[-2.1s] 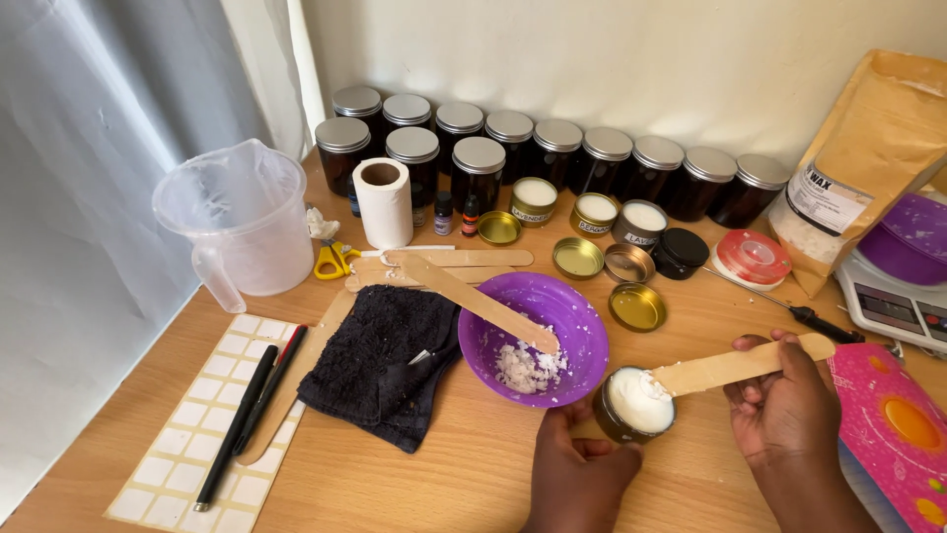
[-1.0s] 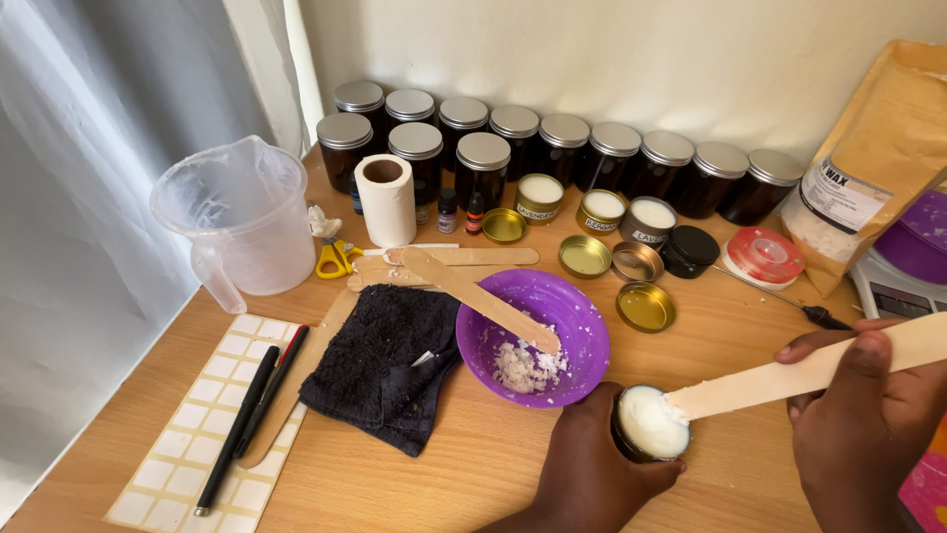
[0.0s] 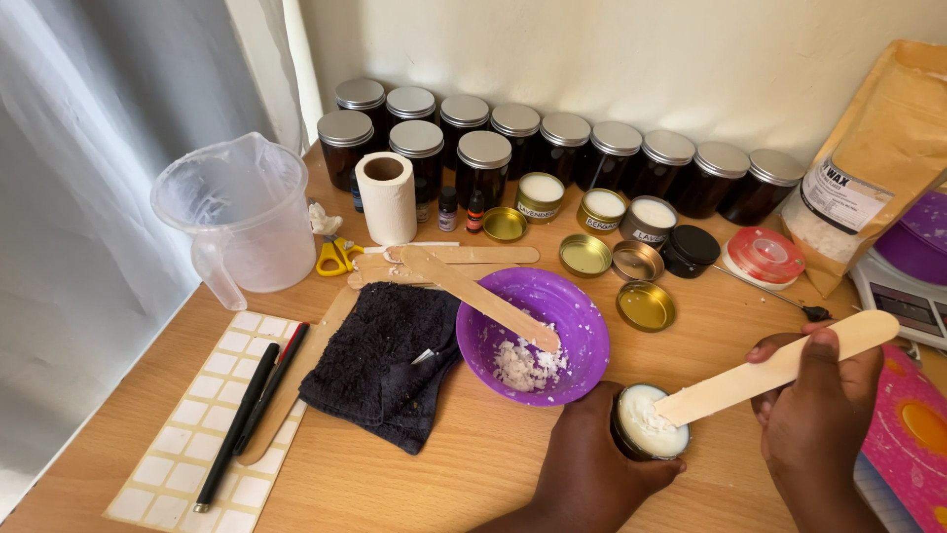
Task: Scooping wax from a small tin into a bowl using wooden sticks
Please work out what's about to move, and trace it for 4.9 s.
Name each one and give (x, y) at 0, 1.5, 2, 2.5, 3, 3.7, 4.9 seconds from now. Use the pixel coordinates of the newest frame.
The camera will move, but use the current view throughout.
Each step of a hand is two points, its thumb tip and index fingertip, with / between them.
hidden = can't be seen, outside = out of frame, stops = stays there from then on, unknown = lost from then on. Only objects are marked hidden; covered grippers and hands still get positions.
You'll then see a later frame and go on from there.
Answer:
pale wooden stick with cut tip: (777, 370) (789, 370) (816, 368) (814, 366) (812, 366) (812, 368) (749, 367)
left hand: (684, 467)/(641, 408) (665, 454)/(644, 390) (666, 477)/(645, 386) (670, 468)/(625, 376) (659, 461)/(627, 372) (667, 459)/(639, 395) (677, 475)/(649, 398)
right hand: (824, 333)/(818, 332) (838, 338)/(828, 338) (880, 341)/(870, 338) (879, 335)/(869, 333) (875, 329)/(862, 325) (893, 336)/(868, 334) (785, 326)/(775, 330)

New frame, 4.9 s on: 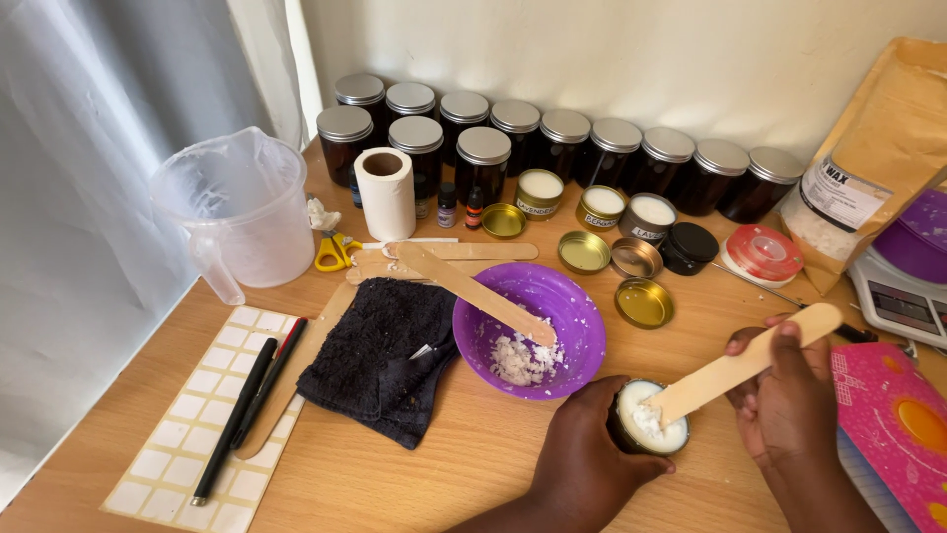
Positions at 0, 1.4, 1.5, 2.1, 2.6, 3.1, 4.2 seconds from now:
pale wooden stick with cut tip: (747, 364) (811, 355) (805, 355) (772, 358) (807, 374) (813, 366) (810, 357)
left hand: (674, 471)/(647, 395) (674, 464)/(642, 393) (674, 466)/(643, 391) (673, 465)/(650, 394) (661, 461)/(628, 373) (670, 459)/(640, 392) (671, 460)/(643, 394)
right hand: (784, 323)/(773, 327) (865, 322)/(860, 319) (856, 324)/(857, 317) (816, 321)/(803, 319) (886, 357)/(862, 344) (881, 330)/(857, 328) (853, 323)/(855, 321)

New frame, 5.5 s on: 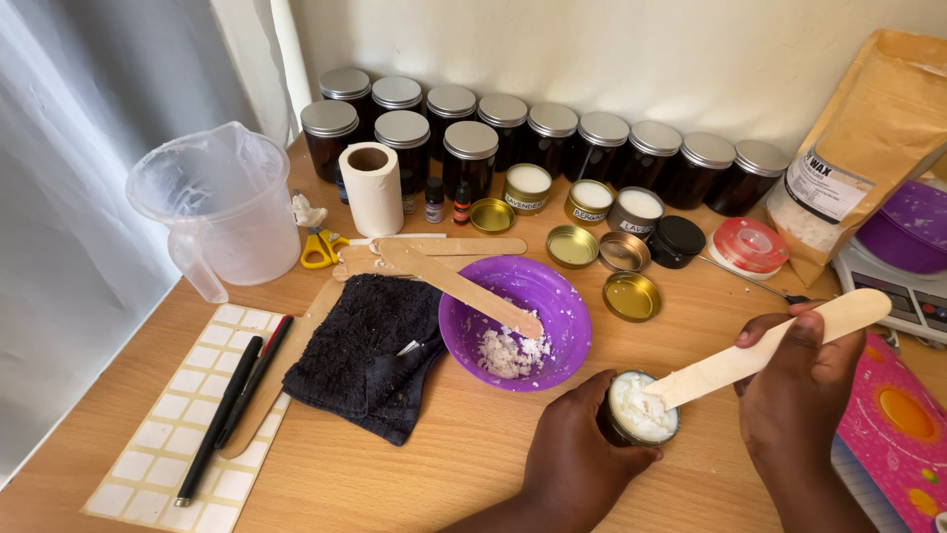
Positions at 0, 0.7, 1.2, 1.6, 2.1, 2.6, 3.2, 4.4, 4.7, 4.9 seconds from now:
small tin of white wax: (639, 410) (643, 415) (667, 429) (535, 275) (524, 276) (521, 269) (512, 258) (638, 468) (654, 497) (638, 447)
pale wooden stick with cut tip: (767, 349) (747, 361) (796, 340) (715, 288) (677, 323) (637, 365) (640, 351) (693, 321) (680, 321) (672, 321)
left hand: (662, 457)/(644, 392) (673, 460)/(645, 396) (699, 479)/(671, 394) (522, 321)/(532, 237) (516, 313)/(519, 239) (494, 308)/(514, 235) (475, 282)/(511, 241) (591, 518)/(645, 421) outside/(655, 474) (651, 531)/(647, 391)
right hand: (811, 317)/(804, 315) (784, 323)/(780, 322) (806, 302)/(826, 293) (732, 293)/(713, 278) (720, 324)/(686, 325) (649, 378)/(639, 374) (664, 352)/(649, 360) (736, 313)/(716, 321) (720, 313)/(698, 319) (700, 320)/(681, 321)

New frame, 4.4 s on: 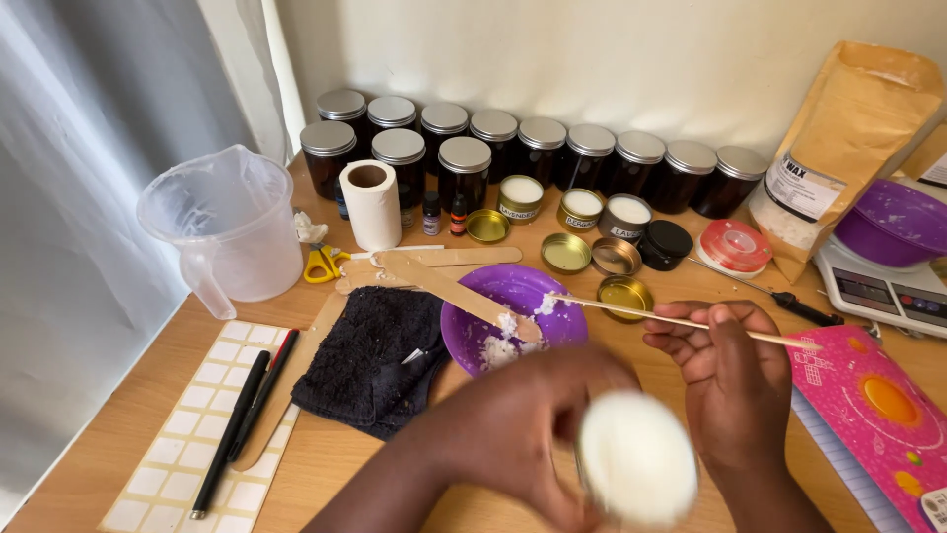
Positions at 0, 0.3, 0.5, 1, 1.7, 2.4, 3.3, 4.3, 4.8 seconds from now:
small tin of white wax: (633, 460) (651, 491) (634, 443) (631, 441) stops
pale wooden stick with cut tip: (681, 321) (669, 322) (661, 322) (584, 371) (564, 380) (549, 378) (628, 344) (655, 339) (623, 345)
tan rounded wooden stick: (460, 296) (460, 296) (460, 296) (450, 292) (432, 290) (435, 289) (485, 306) (468, 290) (464, 286)
left hand: (591, 510)/(638, 416) outside/(652, 469) (650, 522)/(641, 389) (435, 262)/(393, 281) (399, 247)/(395, 263) (394, 254)/(388, 270) (467, 269)/(450, 294) (458, 262)/(449, 261) (463, 270)/(453, 269)
right hand: (720, 312)/(701, 321) (705, 313)/(685, 319) (687, 320)/(669, 322) (578, 401)/(572, 386) (551, 414)/(545, 402) (548, 425)/(532, 420) (641, 331)/(619, 336) (672, 341)/(669, 329) (635, 350)/(624, 347)

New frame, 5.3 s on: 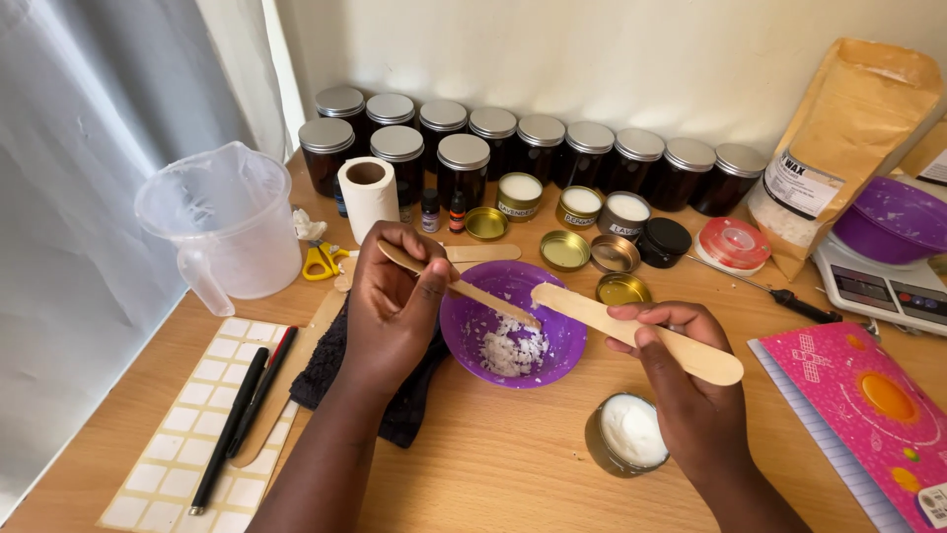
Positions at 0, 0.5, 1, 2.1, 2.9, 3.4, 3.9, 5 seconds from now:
small tin of white wax: (627, 434) (627, 434) (627, 434) (627, 434) (627, 434) (631, 434) (628, 413) (626, 387)
pale wooden stick with cut tip: (635, 332) (669, 332) (630, 335) (651, 335) (753, 335) (764, 362) (743, 340) (720, 289)
tan rounded wooden stick: (459, 286) (477, 290) (479, 299) (482, 295) (448, 294) (437, 296) stops
left hand: (443, 259)/(422, 257) (476, 279)/(450, 278) (459, 271)/(459, 208) (442, 260)/(441, 222) (417, 259)/(333, 206) (645, 489)/(601, 425) (648, 465)/(598, 375) (640, 426)/(617, 369)
right hand: (646, 334)/(642, 324) (708, 306)/(671, 325) (653, 332)/(636, 320) (676, 326)/(644, 332) (826, 309)/(833, 307) (890, 316)/(794, 302) (840, 269)/(799, 266) (795, 208)/(757, 222)

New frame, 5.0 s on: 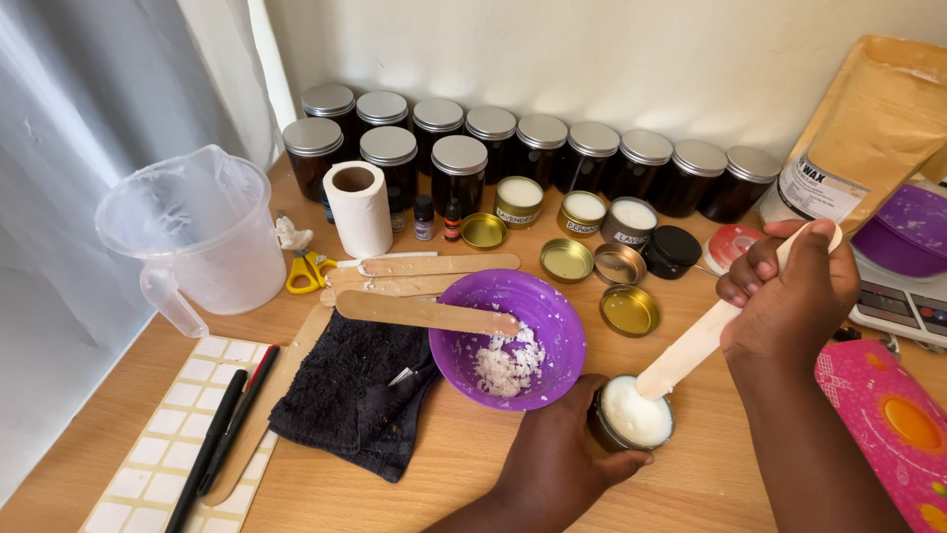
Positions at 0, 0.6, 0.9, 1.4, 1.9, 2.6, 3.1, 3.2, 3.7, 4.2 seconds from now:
pale wooden stick with cut tip: (735, 309) (726, 314) (726, 315) (724, 316) (716, 317) (700, 325) (676, 344) (656, 360) (734, 318) (743, 315)
left hand: (648, 460)/(623, 395) (648, 459)/(622, 396) (648, 459)/(620, 398) (649, 460)/(619, 397) (651, 463)/(621, 398) (651, 461)/(620, 399) (653, 464)/(621, 394) (652, 463)/(621, 392) (639, 466)/(610, 376) (650, 471)/(616, 394)
right hand: (820, 223)/(778, 238) (807, 232)/(768, 245) (810, 234)/(768, 246) (803, 235)/(768, 247) (791, 236)/(756, 252) (761, 241)/(736, 255) (714, 273)/(709, 273) (687, 291)/(685, 286) (807, 230)/(779, 248) (825, 227)/(785, 244)

